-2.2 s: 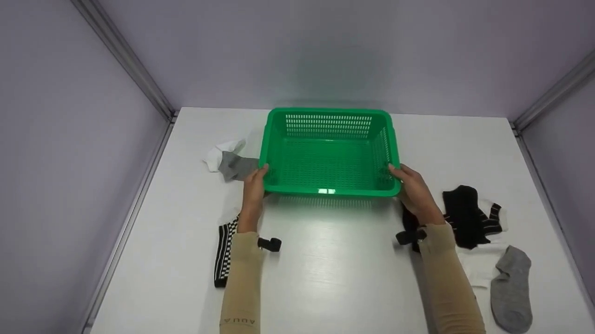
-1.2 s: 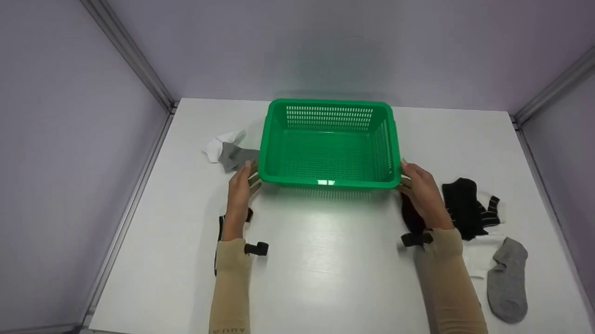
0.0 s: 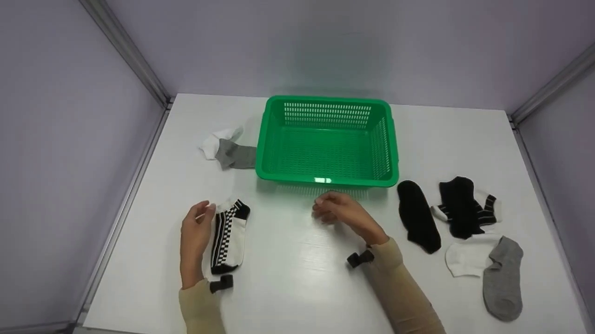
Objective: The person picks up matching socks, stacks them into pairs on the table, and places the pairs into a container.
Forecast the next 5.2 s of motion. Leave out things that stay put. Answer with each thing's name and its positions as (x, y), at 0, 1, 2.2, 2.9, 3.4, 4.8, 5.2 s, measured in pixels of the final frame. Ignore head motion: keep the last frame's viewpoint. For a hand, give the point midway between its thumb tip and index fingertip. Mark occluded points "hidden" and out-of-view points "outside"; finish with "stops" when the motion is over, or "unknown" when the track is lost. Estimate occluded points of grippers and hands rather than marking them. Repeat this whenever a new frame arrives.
black and white checkered sock: (229, 237) (229, 234) (279, 211) (323, 208) stops
left hand: (212, 200) (226, 246) (262, 204) (299, 197) (298, 196) (300, 206) (299, 199)
right hand: (316, 202) (234, 203) (307, 202) (354, 199) (352, 205) (345, 208) (357, 204)

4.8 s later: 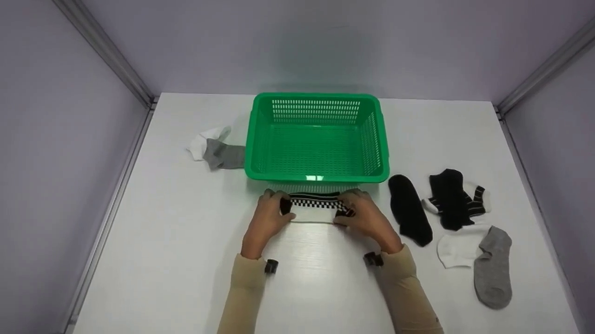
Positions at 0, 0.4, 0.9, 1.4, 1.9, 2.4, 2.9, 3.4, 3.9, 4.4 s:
left hand: (292, 204) (290, 198) (291, 197) (300, 204) (295, 202) (341, 208) (380, 201) (415, 194) (426, 196) (430, 203)
right hand: (337, 205) (349, 200) (350, 200) (344, 207) (343, 208) (368, 194) (416, 180) (459, 173) (473, 175) (462, 188)

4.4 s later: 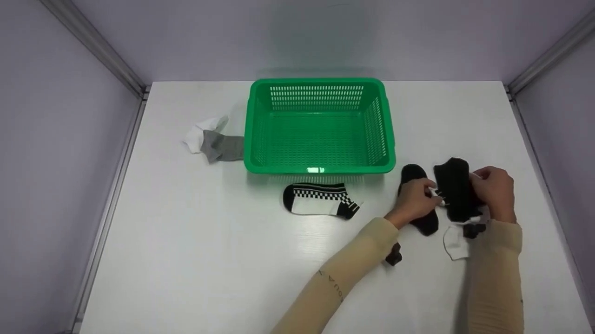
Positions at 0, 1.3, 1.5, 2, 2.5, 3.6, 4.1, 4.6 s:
black pinstriped sock with white toe and heel: (474, 193) (457, 176) (447, 177) (448, 171) (434, 182) (347, 208) (322, 210) (317, 209)
black ankle sock: (456, 188) (439, 171) (420, 167) (420, 184) (419, 176) stops
flat black sock: (423, 216) (412, 216) (412, 217) (406, 200) stops
left hand: (438, 192) (434, 172) (424, 177) (418, 171) (399, 171) (321, 193) (293, 195) (286, 195)
right hand: (471, 174) (461, 154) (462, 155) (477, 149) (464, 165) (378, 196) (356, 207) (348, 205)

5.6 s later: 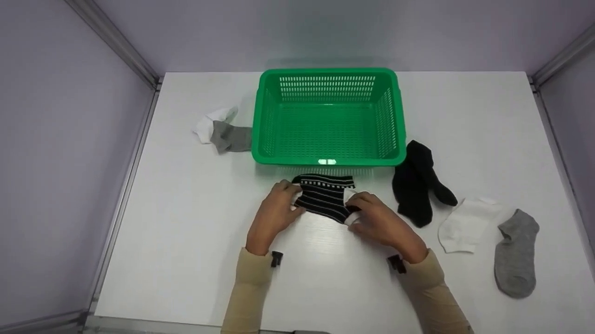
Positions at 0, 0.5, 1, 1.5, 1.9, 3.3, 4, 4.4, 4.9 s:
black pinstriped sock with white toe and heel: (324, 201) (323, 201) (323, 202) (325, 194) stops
left hand: (304, 197) (300, 199) (295, 196) (297, 191) (299, 188) (301, 182) (300, 181) (295, 182) (296, 183)
right hand: (348, 214) (349, 215) (353, 205) (359, 198) (360, 194) (365, 188) (363, 183) stops

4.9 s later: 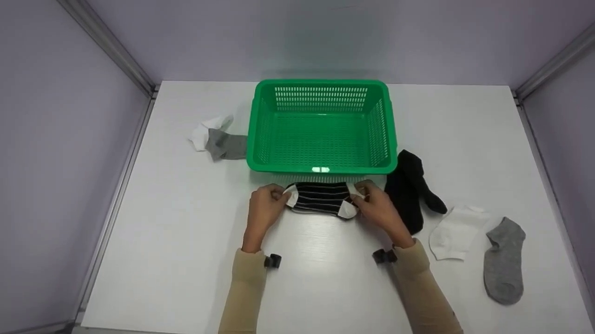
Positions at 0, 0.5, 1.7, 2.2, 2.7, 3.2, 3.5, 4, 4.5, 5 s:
black and white checkered sock: hidden hidden hidden hidden hidden hidden hidden hidden (328, 194) (332, 180)
black pinstriped sock with white toe and heel: (321, 199) (322, 199) (321, 199) (321, 201) (322, 203) (326, 199) (327, 201) (331, 193) (335, 176) (335, 161)
left hand: (290, 191) (304, 189) (300, 195) (293, 188) (297, 194) (301, 191) (301, 192) (305, 185) (305, 170) (305, 154)
right hand: (353, 189) (343, 196) (344, 195) (349, 194) (349, 202) (355, 194) (355, 193) (360, 181) (365, 167) (367, 153)

